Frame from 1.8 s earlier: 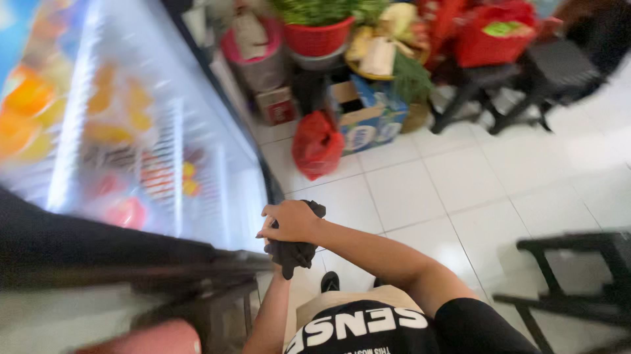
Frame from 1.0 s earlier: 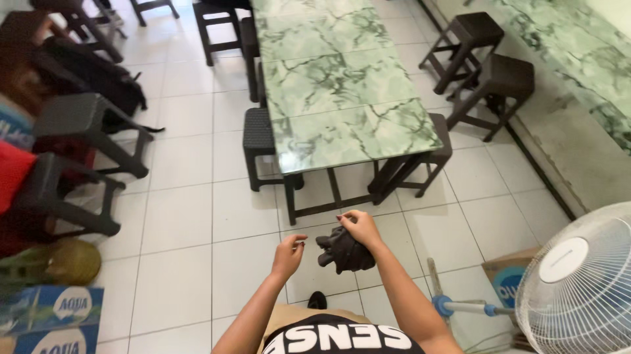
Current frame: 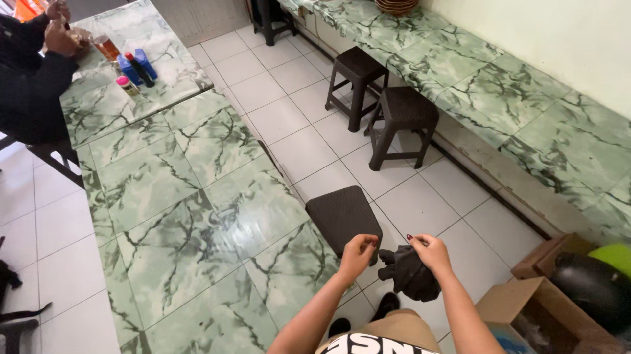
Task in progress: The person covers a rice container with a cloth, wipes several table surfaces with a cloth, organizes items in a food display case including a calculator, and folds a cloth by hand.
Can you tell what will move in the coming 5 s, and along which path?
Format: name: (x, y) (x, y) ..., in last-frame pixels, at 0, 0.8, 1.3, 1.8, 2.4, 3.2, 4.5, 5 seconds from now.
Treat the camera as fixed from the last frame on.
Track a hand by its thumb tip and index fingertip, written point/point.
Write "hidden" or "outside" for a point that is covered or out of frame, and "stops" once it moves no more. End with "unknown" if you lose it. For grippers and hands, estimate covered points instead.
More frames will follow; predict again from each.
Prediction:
dark wiping cloth: (410, 272) (490, 114) (461, 78) (461, 78) hidden hidden hidden hidden
left hand: (373, 244)/(374, 239) (439, 139)/(436, 139) (398, 75)/(396, 77) (337, 46)/(337, 47) outside outside outside outside
right hand: (411, 239)/(413, 240) (521, 67)/(520, 74) (468, 27)/(475, 22) (360, 35)/(358, 34) outside outside outside outside

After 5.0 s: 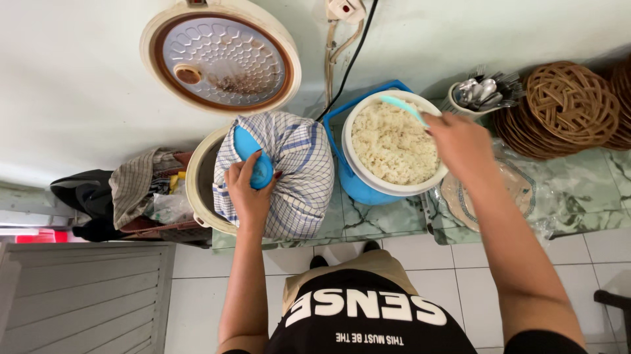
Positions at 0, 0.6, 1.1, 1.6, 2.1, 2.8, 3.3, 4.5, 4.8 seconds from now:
blue lid wrapped in checkered cloth: (276, 173) (299, 174) (337, 138) (370, 126) (397, 140) (396, 141) (396, 142) (377, 134) (377, 134)
turquoise rice paddle: (405, 109) (427, 138) (410, 136) (421, 151) (501, 102) (417, 92) (402, 118) stops
left hand: (275, 179)/(258, 153) (304, 179)/(282, 156) (346, 146)/(327, 120) (384, 130)/(372, 98) (421, 139)/(419, 111) (429, 140)/(415, 102) (363, 125)/(343, 112) (377, 144)/(371, 128) (478, 172)/(481, 168)
right hand: (434, 133)/(426, 117) (460, 143)/(440, 137) (442, 150)/(429, 142) (441, 150)/(434, 149) (527, 117)/(512, 114) (446, 123)/(439, 102) (422, 131)/(418, 112) (484, 178)/(506, 156) (583, 212)/(609, 193)

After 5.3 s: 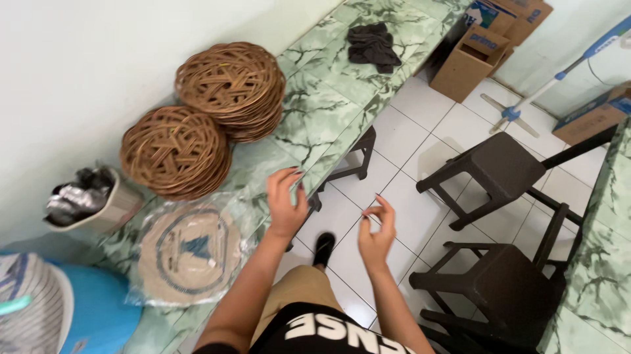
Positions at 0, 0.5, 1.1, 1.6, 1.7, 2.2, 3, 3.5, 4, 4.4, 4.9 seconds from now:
dark wiping cloth: (373, 47) (373, 47) (373, 47) (363, 39) (363, 36) (406, 22) (413, 9) outside outside outside (475, 8)
left hand: (299, 186)/(298, 174) (374, 115)/(372, 107) (380, 65)/(369, 50) (388, 49)/(376, 35) (385, 46)/(377, 32) (404, 23)/(397, 21) (396, 13)/(390, 4) (404, 11)/(392, 3) (401, 11)/(391, 5) (402, 11)/(392, 5) (405, 8)/(394, 4)
right hand: (369, 218)/(378, 197) (441, 118)/(457, 101) (465, 64)/(476, 47) (485, 44)/(495, 33) (483, 37)/(493, 25) (452, 27)/(452, 26) (416, 14)/(409, 6) outside outside outside (469, 14)/(467, 2)

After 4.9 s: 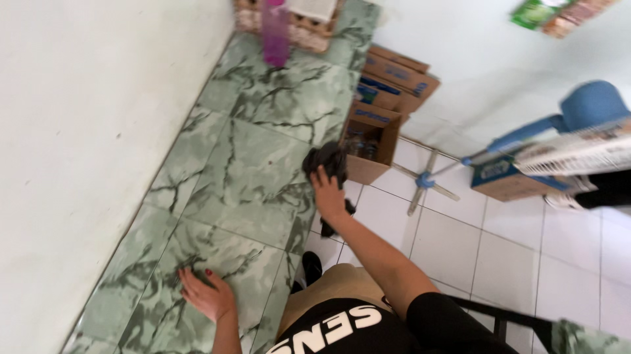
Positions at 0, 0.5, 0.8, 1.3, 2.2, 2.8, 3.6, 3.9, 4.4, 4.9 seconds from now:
dark wiping cloth: (328, 175) (336, 245) (342, 183) (311, 140) (342, 93) (356, 34) (292, 120) (288, 121) (288, 118) (287, 128)
purple bottle with pink cap: (275, 31) (275, 31) (275, 31) (275, 31) (275, 31) (275, 31) (275, 31) (275, 31) (301, 31) outside
left hand: (206, 270)/(187, 267) (233, 248)/(217, 239) (257, 213)/(248, 202) (279, 160)/(263, 150) (278, 158)/(261, 148) (305, 115)/(290, 108) (272, 133)/(258, 121) (264, 143)/(253, 138) (274, 116)/(256, 111) (307, 111)/(277, 98)
right hand: (322, 193)/(314, 173) (338, 219)/(335, 207) (340, 161)/(345, 143) (297, 150)/(292, 133) (335, 94)/(334, 77) (346, 24)/(345, 8) (297, 60)/(290, 52) (278, 31)/outside (302, 36)/(298, 7) outside

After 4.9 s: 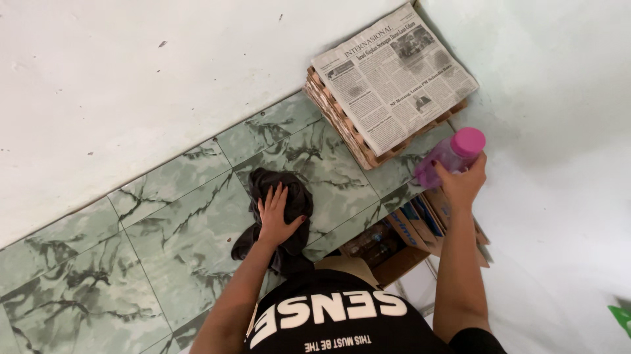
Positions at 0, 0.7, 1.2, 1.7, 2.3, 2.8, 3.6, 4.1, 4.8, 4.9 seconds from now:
dark wiping cloth: (277, 216) (277, 216) (278, 217) (278, 219) (278, 217) (277, 218) (269, 224) (270, 167) (224, 263) (231, 282)
purple bottle with pink cap: (450, 158) (458, 133) (458, 133) (458, 133) (458, 133) (458, 133) (458, 133) hidden hidden hidden
folded newspaper: (394, 78) (394, 78) (393, 64) (397, 71) (401, 67) (396, 86) (377, 89) hidden hidden hidden
brown cardboard egg trays: (380, 113) (380, 113) (380, 113) (380, 113) (394, 105) (384, 120) (363, 119) (363, 119) hidden hidden
left hand: (303, 218)/(285, 187) (300, 219)/(286, 189) (297, 219)/(285, 193) (296, 220)/(286, 194) (296, 220)/(286, 195) (295, 221)/(286, 196) (238, 226)/(225, 213) (192, 301)/(156, 310) (192, 302)/(165, 306) (190, 306)/(168, 307)
right hand: (437, 161)/(470, 144) (431, 156)/(444, 153) (411, 110)/(432, 104) (414, 123)/(437, 114) (402, 127)/(434, 115) (396, 142)/(422, 134) (271, 217)/(286, 178) (266, 170)/(268, 146) (238, 274)/(208, 270) (248, 284)/(216, 290)

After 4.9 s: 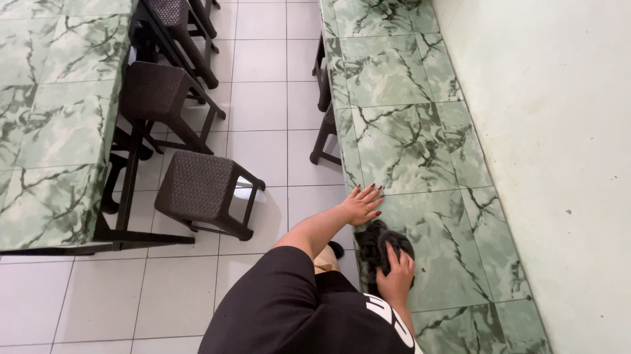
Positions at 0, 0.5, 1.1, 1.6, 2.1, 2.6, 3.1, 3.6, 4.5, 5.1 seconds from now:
dark wiping cloth: (385, 254) (425, 277) (398, 217) (412, 167) (420, 122) (393, 44) outside outside outside outside
left hand: (379, 214)/(383, 197) (375, 222)/(379, 201) (371, 198)/(382, 192) (314, 121)/(312, 135) (297, 67)/(304, 80) (300, 14)/(306, 27) outside outside outside outside
right hand: (379, 269)/(390, 244) (436, 275)/(473, 276) (373, 208)/(416, 215) (398, 155)/(428, 165) (411, 105)/(436, 122) (378, 39)/(403, 43) outside outside outside outside

